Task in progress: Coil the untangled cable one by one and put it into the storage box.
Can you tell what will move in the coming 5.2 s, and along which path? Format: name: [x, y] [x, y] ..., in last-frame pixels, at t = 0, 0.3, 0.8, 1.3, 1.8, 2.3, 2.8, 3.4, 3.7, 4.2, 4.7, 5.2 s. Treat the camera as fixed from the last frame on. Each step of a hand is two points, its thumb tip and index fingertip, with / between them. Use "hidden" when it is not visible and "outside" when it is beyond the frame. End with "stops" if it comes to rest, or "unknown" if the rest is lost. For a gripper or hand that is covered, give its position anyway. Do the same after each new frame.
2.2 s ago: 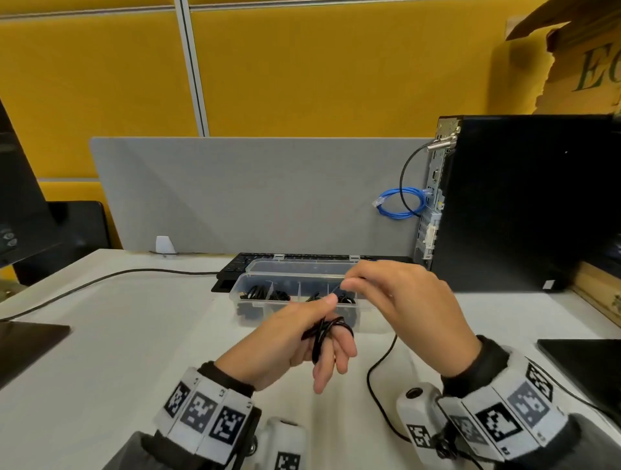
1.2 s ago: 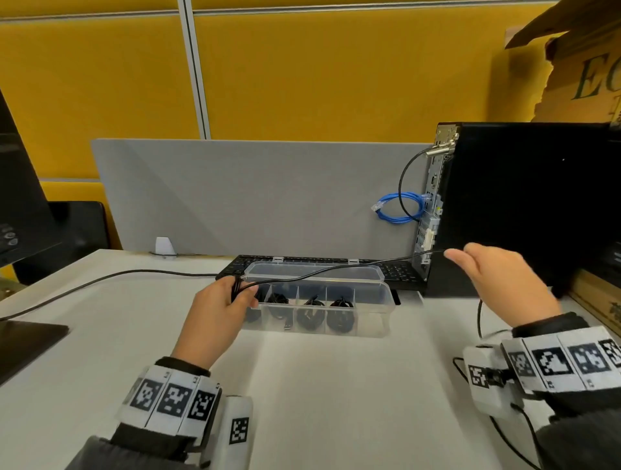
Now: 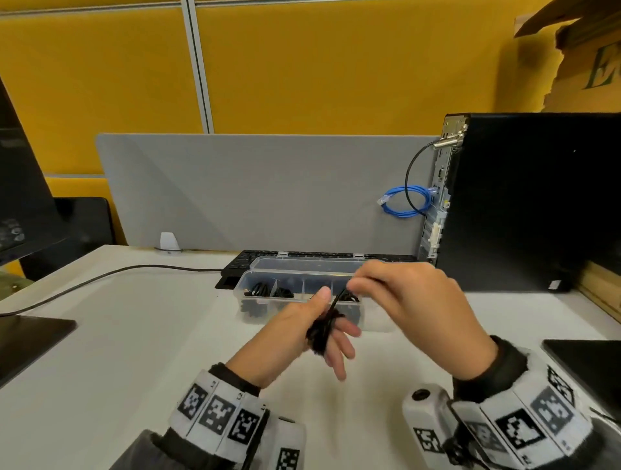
black USB cable: [321, 329] [315, 300] [234, 273] [269, 283] [315, 311] [307, 288] [288, 286] [324, 305] [336, 328] [311, 325] [308, 291] [318, 309]
left hand: [332, 285]/[357, 333] [330, 284]/[344, 275] [253, 272]/[251, 274] [286, 281]/[289, 308] [328, 294]/[349, 322] [318, 317]/[338, 275] [297, 281]/[309, 303] [343, 305]/[351, 333] [343, 302]/[371, 343] [328, 279]/[346, 319] [308, 269]/[335, 272] [338, 315]/[347, 326]
right hand: [348, 277]/[351, 286] [318, 337]/[316, 345] [427, 264]/[443, 287] [362, 309]/[365, 223] [362, 268]/[361, 274] [329, 344]/[335, 355] [421, 252]/[435, 273] [345, 291]/[338, 296] [347, 286]/[340, 302] [324, 320]/[321, 329] [328, 337]/[322, 340] [399, 257]/[391, 263]

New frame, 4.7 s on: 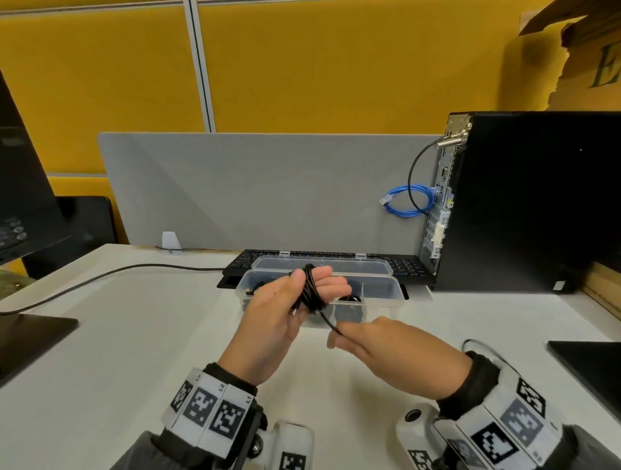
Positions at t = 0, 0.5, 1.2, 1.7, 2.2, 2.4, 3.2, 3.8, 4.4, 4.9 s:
black USB cable: [310, 291] [321, 310] [329, 324] [307, 298] [334, 326] [327, 316] [326, 304] [325, 312] [328, 307] [316, 302]
left hand: [311, 269]/[338, 272] [341, 315]/[349, 327] [351, 312]/[358, 338] [331, 289]/[336, 304] [365, 358]/[352, 352] [360, 336]/[349, 322] [311, 278]/[337, 277] [315, 289]/[336, 286] [332, 296]/[342, 282] [318, 292]/[321, 278]
right hand: [330, 338]/[324, 341] [402, 257]/[394, 263] [346, 291]/[342, 296] [322, 319]/[319, 317] [313, 343]/[334, 322] [317, 311]/[346, 325] [357, 272]/[348, 279] [334, 300]/[325, 297] [326, 305]/[320, 299] [337, 303]/[342, 306]

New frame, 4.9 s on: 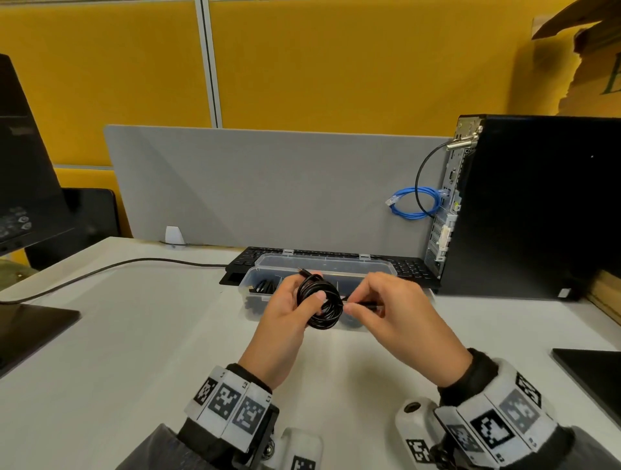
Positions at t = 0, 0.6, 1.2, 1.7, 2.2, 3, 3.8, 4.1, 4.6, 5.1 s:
black USB cable: [321, 301] [323, 304] [331, 308] [331, 313] [329, 310] [329, 311] [337, 337] [337, 330] [342, 324] [385, 274]
left hand: [323, 291]/[326, 277] [323, 288]/[330, 278] [324, 284]/[339, 285] [327, 290]/[338, 287] [325, 298]/[334, 286] [325, 287]/[344, 291] [352, 348]/[351, 319] [357, 348]/[363, 309] [366, 338]/[357, 298] [401, 293]/[386, 258]
right hand: [342, 303]/[347, 306] [330, 307]/[338, 318] [354, 276]/[342, 281] [343, 295]/[336, 281] [339, 292]/[342, 286] [339, 298]/[330, 303] [322, 313]/[322, 326] [328, 305]/[326, 328] [327, 316]/[336, 314] [386, 260]/[381, 256]

